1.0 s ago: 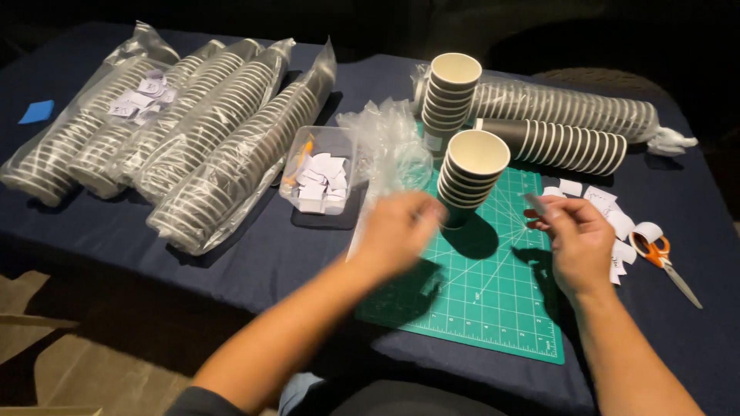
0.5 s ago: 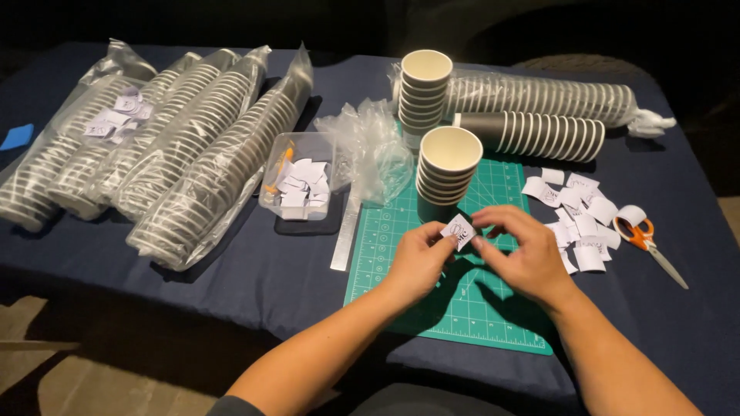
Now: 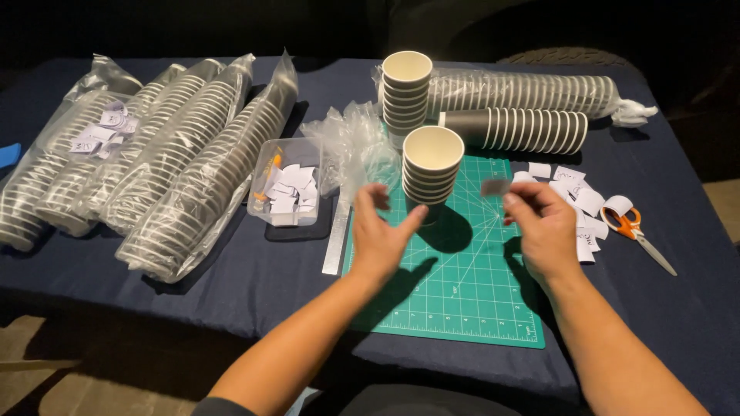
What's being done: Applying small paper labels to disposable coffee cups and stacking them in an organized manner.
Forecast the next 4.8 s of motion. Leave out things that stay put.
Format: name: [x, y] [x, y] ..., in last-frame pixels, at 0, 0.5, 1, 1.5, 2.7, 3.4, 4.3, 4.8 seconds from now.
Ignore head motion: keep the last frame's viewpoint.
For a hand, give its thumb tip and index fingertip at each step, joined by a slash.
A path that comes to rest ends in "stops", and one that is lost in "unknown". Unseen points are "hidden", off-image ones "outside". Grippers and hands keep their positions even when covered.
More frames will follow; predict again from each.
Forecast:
small white printed label: [495, 187] [536, 155] [484, 205] [467, 213] [458, 213] [469, 222] [492, 252] [454, 196]
short stack of black paper cups: [431, 169] [438, 137] [436, 147] [451, 156] [458, 154] [466, 163] [511, 195] [557, 195]
single black paper cup: [429, 213] [443, 193] [447, 203] [455, 211] [457, 215] [462, 221] [484, 247] [445, 197]
left hand: [421, 210]/[383, 190] [439, 165]/[452, 168] [442, 165]/[442, 181] [454, 173]/[450, 193] [439, 167]/[468, 189] [461, 182]/[461, 194] [514, 251]/[498, 232] [471, 177]/[457, 180]
right hand: [509, 197]/[510, 189] [535, 186]/[548, 166] [491, 202]/[496, 201] [471, 208]/[476, 212] [464, 216]/[486, 187] [451, 237]/[465, 203] [501, 204]/[511, 178] [575, 175]/[522, 177]

